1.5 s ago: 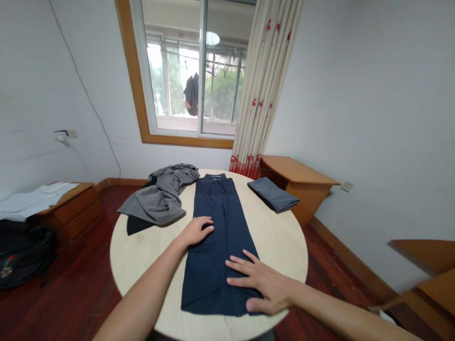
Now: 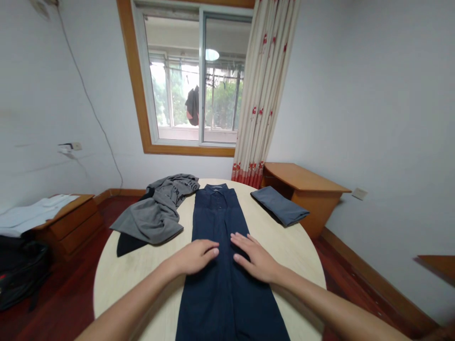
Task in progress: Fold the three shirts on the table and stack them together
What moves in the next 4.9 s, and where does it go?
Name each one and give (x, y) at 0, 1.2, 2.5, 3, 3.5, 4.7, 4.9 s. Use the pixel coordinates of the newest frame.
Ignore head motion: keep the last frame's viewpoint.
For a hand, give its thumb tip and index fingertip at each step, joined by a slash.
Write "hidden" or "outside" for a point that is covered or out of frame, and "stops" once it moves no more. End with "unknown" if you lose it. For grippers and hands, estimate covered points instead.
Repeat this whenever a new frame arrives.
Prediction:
navy collared shirt: (223, 254) (223, 254) (226, 262) (222, 228) (219, 220) (222, 261) (221, 258)
left hand: (218, 252)/(219, 252) (218, 241)/(215, 226) (191, 281)/(206, 283) (203, 217)/(203, 219) (200, 229)/(194, 220) (196, 272)/(186, 269) (195, 235)/(187, 231)
right hand: (233, 258)/(228, 240) (230, 194)/(230, 193) (254, 285)/(251, 282) (246, 214)/(247, 220) (239, 224)/(242, 223) (261, 275)/(261, 273) (242, 234)/(243, 230)

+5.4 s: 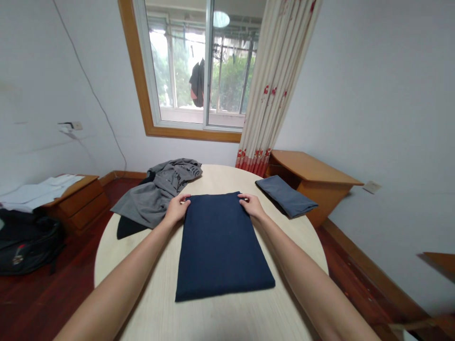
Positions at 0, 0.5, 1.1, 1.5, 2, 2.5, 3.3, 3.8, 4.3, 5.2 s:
navy collared shirt: (220, 243) (219, 276) (219, 276) (219, 276) (219, 275) (221, 255) (218, 222) (217, 232) (216, 236) (223, 256)
left hand: (191, 200)/(190, 196) (213, 229)/(209, 215) (218, 252)/(217, 235) (203, 270)/(202, 246) (180, 282)/(197, 258) (177, 252)/(192, 252) (191, 231)/(189, 218) (192, 214)/(187, 205) (211, 223)/(211, 213) (195, 225)/(187, 224)
right hand: (239, 202)/(237, 197) (216, 221)/(219, 209) (217, 246)/(214, 230) (245, 252)/(244, 234) (257, 266)/(246, 251) (262, 255)/(252, 246) (248, 225)/(251, 223) (241, 216)/(245, 212) (223, 221)/(221, 211) (231, 243)/(246, 244)

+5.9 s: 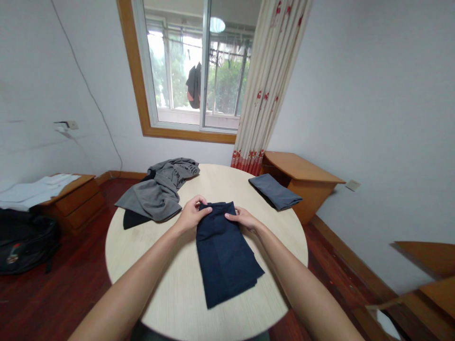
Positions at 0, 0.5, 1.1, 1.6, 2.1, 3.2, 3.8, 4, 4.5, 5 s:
navy collared shirt: (225, 252) (268, 210) (274, 187) stops
gray printed T-shirt: (158, 191) (158, 191) (158, 191) (158, 191) (158, 191) (189, 193) (193, 193) (200, 188) (208, 184) (206, 235)
left hand: (214, 209)/(205, 206) (205, 205)/(202, 200) (210, 212)/(210, 209) (214, 225)/(215, 219) (185, 192)/(187, 195) (197, 191)/(197, 190) (194, 190)/(190, 185) (190, 195)/(189, 195) (195, 196)/(195, 189) (181, 188)/(180, 197)
right hand: (224, 216)/(222, 211) (274, 181)/(271, 179) (270, 163)/(275, 160) (226, 210)/(224, 203) (228, 214)/(228, 207) (216, 217)/(216, 204) (208, 213)/(206, 212) (236, 197)/(235, 197) (259, 188)/(263, 187) (242, 207)/(245, 206)

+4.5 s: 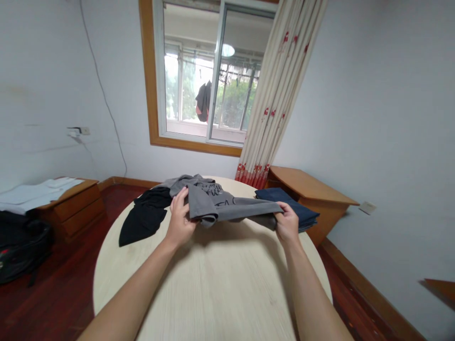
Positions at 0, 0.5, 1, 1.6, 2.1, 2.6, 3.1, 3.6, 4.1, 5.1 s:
gray printed T-shirt: (217, 202) (210, 262) (214, 265) (220, 274) (221, 278) (219, 271) (218, 275) (217, 270) (217, 265) (219, 271)
black shirt: (145, 215) (145, 215) (145, 215) (145, 215) (145, 215) (145, 215) (145, 215) (156, 211) (152, 200) (148, 209)
left hand: (201, 215)/(201, 206) (185, 204)/(183, 213) (211, 240)/(214, 230) (227, 243)/(221, 250) (220, 242)/(216, 215) (204, 244)/(198, 221) (193, 212)/(189, 218) (201, 208)/(198, 205) (193, 190)/(186, 187) (179, 208)/(182, 197)
right hand: (272, 210)/(276, 208) (251, 229)/(253, 228) (225, 230)/(224, 219) (230, 226)/(239, 209) (219, 232)/(220, 214) (251, 216)/(247, 211) (250, 216)/(247, 214) unknown

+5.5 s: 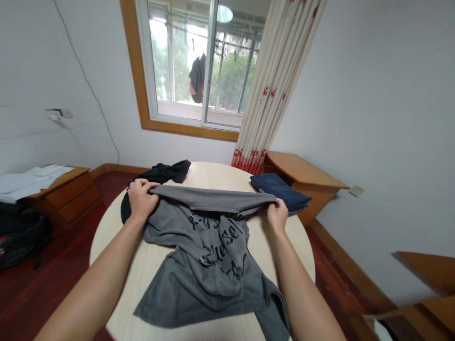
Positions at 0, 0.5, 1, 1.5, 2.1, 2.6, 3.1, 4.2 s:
gray printed T-shirt: (212, 246) (214, 240) (213, 217) (217, 216) (210, 215) (213, 213) (220, 244) (214, 237)
left hand: (156, 190)/(159, 185) (146, 171)/(144, 170) (182, 165)/(179, 156) (168, 252)/(174, 243) (151, 266)/(156, 265) (135, 255)/(142, 250) (144, 308)/(151, 298) (204, 207)/(202, 201)
right hand: (271, 201)/(269, 199) (296, 187)/(294, 188) (238, 168)/(245, 159) (271, 244)/(267, 240) (236, 251)/(235, 227) (288, 246)/(284, 239) unknown

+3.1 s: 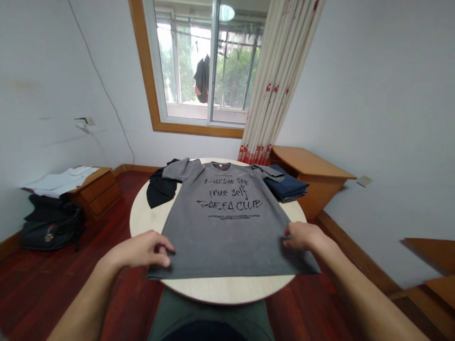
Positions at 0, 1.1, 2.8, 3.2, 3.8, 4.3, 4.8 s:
gray printed T-shirt: (227, 218) (223, 220) (223, 210) (223, 210) (224, 209) (222, 214) (215, 208)
left hand: (175, 255)/(178, 252) (213, 195)/(211, 190) (167, 158)/(168, 165) unknown

